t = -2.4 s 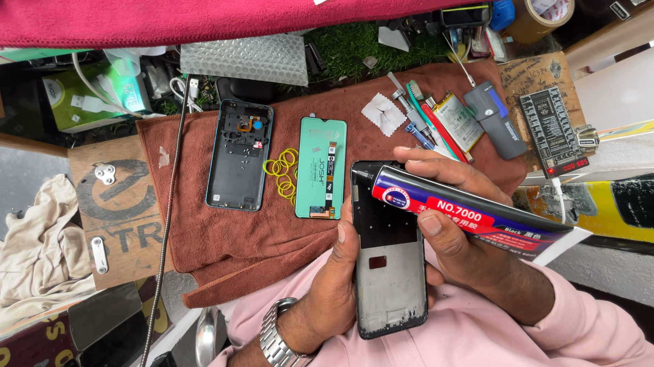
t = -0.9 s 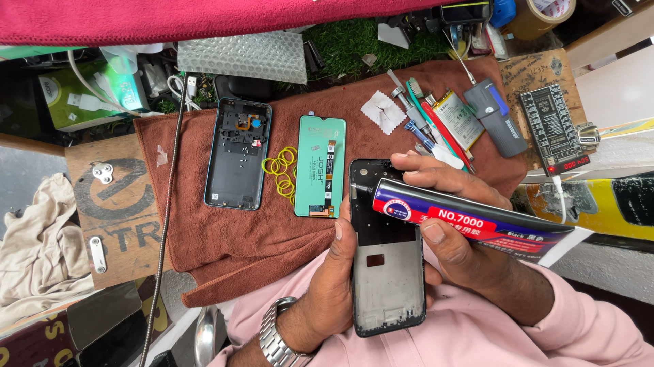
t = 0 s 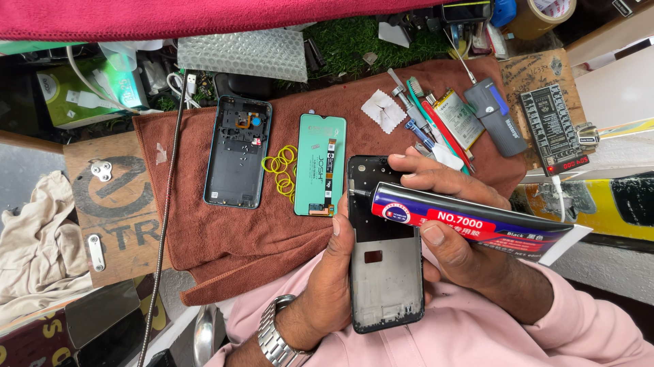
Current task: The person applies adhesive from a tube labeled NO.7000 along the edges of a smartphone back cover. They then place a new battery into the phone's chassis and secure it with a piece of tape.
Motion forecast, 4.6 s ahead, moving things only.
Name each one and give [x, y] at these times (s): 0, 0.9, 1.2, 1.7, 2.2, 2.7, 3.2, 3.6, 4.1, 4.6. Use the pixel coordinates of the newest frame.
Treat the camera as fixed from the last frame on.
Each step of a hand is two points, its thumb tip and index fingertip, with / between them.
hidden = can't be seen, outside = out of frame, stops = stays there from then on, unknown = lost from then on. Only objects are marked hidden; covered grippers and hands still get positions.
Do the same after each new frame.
NO.7000 adhesive tube: [468, 221] [467, 225] [467, 227] [468, 229] [469, 227] [467, 229] [468, 232] stops
left hand: [332, 217]/[388, 189] [327, 217]/[398, 200] [325, 214]/[392, 195] [320, 211]/[406, 205] [322, 211]/[390, 190] [321, 208]/[383, 182] [320, 207]/[398, 194] [321, 206]/[394, 190] stops
right hand: [427, 227]/[409, 178] [425, 232]/[406, 184] [427, 235]/[407, 189] [428, 235]/[406, 192] [427, 235]/[406, 190] [428, 239]/[403, 194] [426, 240]/[403, 201] [424, 241]/[401, 198] [426, 246]/[401, 201] [426, 248]/[402, 204]

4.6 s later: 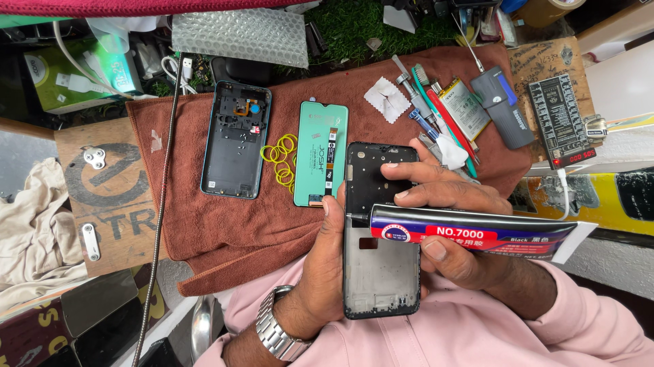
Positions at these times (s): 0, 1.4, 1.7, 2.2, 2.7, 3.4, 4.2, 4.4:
NO.7000 adhesive tube: [470, 231] [468, 238] [468, 239] [467, 241] [464, 244] [461, 246] [462, 241] [451, 270]
black and silver phone frame: [381, 231] [380, 231] [380, 231] [379, 230] [378, 228] [378, 227] [370, 220] [372, 215]
left hand: [320, 198]/[392, 183] [321, 198]/[390, 186] [319, 198]/[389, 186] [319, 197]/[390, 185] [317, 193]/[389, 182] [318, 193]/[390, 183] [325, 182]/[398, 192] [337, 182]/[388, 189]
right hand: [427, 243]/[403, 197] [426, 255]/[402, 208] [424, 257]/[400, 211] [423, 259]/[397, 214] [421, 261]/[395, 217] [424, 268]/[394, 224] [425, 254]/[404, 198] [408, 289]/[391, 236]

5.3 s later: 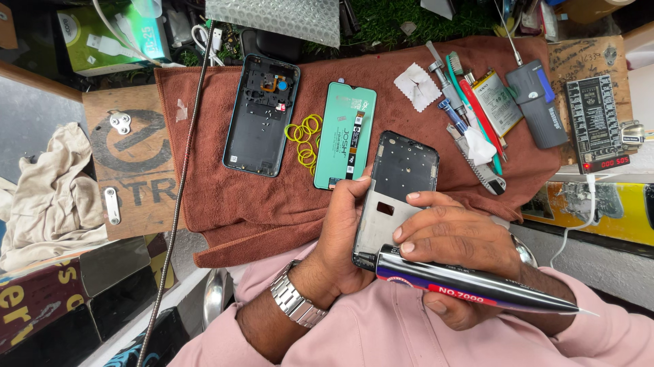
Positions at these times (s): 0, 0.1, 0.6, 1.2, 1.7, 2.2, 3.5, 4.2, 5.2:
NO.7000 adhesive tube: [472, 281] [472, 280] [471, 278] [472, 271] [473, 270] [473, 266] [474, 261] [474, 254] [474, 249]
right hand: [427, 299]/[409, 251] [424, 294]/[407, 248] [427, 295]/[408, 247] [426, 290]/[408, 239] [425, 287]/[408, 236] [430, 274]/[413, 228] [430, 266]/[416, 221] [427, 263]/[415, 215] [428, 255]/[417, 209]

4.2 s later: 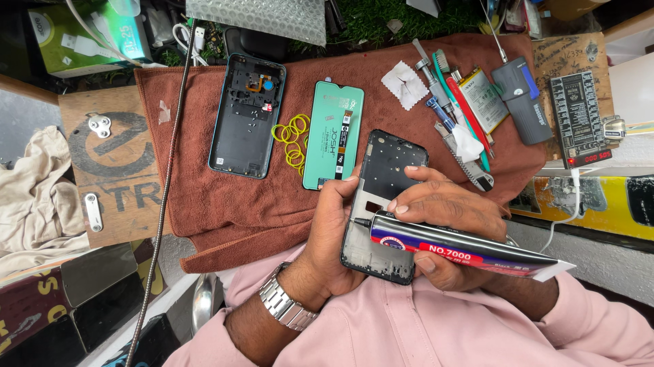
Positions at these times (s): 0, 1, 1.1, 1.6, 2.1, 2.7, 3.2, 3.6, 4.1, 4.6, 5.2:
NO.7000 adhesive tube: [460, 247] [460, 242] [460, 242] [559, 208] [548, 194] [354, 210] [259, 183] [212, 176] [212, 171] [268, 181] [268, 195]
black and silver phone frame: [385, 206] [385, 207] [385, 207] [378, 179] [408, 138] [403, 142] [403, 142] [403, 142] [403, 142] [458, 115] [399, 128]
left hand: [352, 174]/[394, 170] [352, 176]/[395, 171] [353, 175]/[396, 176] [349, 163]/[379, 141] [402, 138]/[408, 116] [357, 176]/[353, 149] [263, 138]/[253, 140] [210, 133]/[197, 139] [207, 126]/[196, 134] [295, 157]/[285, 160] [290, 158]/[286, 152]
right hand: [415, 258]/[402, 211] [415, 250]/[403, 205] [416, 249]/[403, 206] [535, 206]/[556, 148] [509, 183]/[549, 138] [421, 156]/[439, 120] [360, 20]/[352, 12] [482, 66]/[476, 47] [414, 164]/[444, 110] [490, 126]/[499, 60] [383, 169]/[411, 104]

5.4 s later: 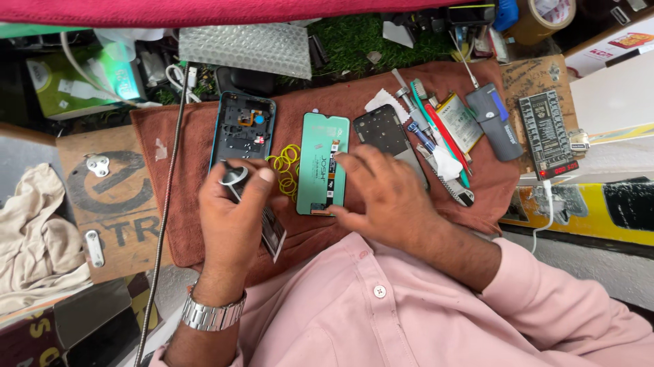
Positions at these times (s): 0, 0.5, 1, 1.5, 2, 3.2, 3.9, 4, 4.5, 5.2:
NO.7000 adhesive tube: [255, 209] [204, 201] [215, 202] [257, 187] [252, 201] [256, 200] [255, 200] [256, 198] [257, 199] [249, 200]
black and silver phone frame: [389, 148] [389, 148] [389, 148] [389, 148] [389, 148] [394, 149] [486, 102] [442, 120] [375, 164] [375, 164]
green-backed phone screen: [322, 164] [322, 160] [357, 153] [327, 143] [318, 166] stops
left hand: [265, 171]/[261, 173] [190, 163]/[180, 170] [205, 166]/[193, 171] [257, 156]/[243, 164] [254, 171]/[242, 175] [261, 166]/[250, 175] [262, 168]/[250, 172] [262, 168]/[251, 173] stops
right hand: [332, 211]/[339, 152] [307, 218]/[302, 162] [364, 207]/[361, 197] [338, 215]/[326, 183] [447, 160]/[452, 142] [393, 189]/[433, 126] [497, 133]/[513, 80] [441, 152]/[487, 92] [431, 137]/[458, 100] [311, 119]/[304, 90]

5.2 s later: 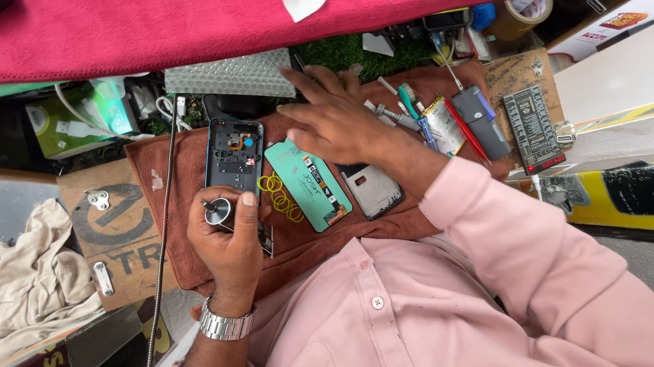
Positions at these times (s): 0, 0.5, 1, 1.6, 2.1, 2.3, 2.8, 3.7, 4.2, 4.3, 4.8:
NO.7000 adhesive tube: [237, 222] [236, 223] [235, 223] [232, 223] [181, 236] [131, 247] [127, 248] [152, 246] [224, 246] [248, 266] [259, 293]
dark phone back cover: [234, 170] [234, 170] [234, 170] [234, 170] [234, 170] [229, 171] [228, 113] [209, 183] stops
left hand: [249, 194]/[239, 199] [250, 195]/[240, 201] [250, 196]/[242, 202] [248, 196]/[240, 204] [186, 202]/[174, 210] [122, 211]/[113, 226] [123, 212]/[115, 229] [156, 210]/[144, 227] [255, 230]/[235, 236] [278, 256]/[256, 256] [271, 298]/[267, 276]
right hand: [293, 136]/[284, 109] [337, 44]/[334, 29] [317, 70]/[313, 35] [279, 90]/[263, 71] [261, 100]/[252, 98] [261, 127]/[266, 122] [278, 61]/[292, 70] [256, 119]/[257, 110] [409, 251]/[400, 234] [409, 246]/[395, 227] [406, 247]/[401, 233]

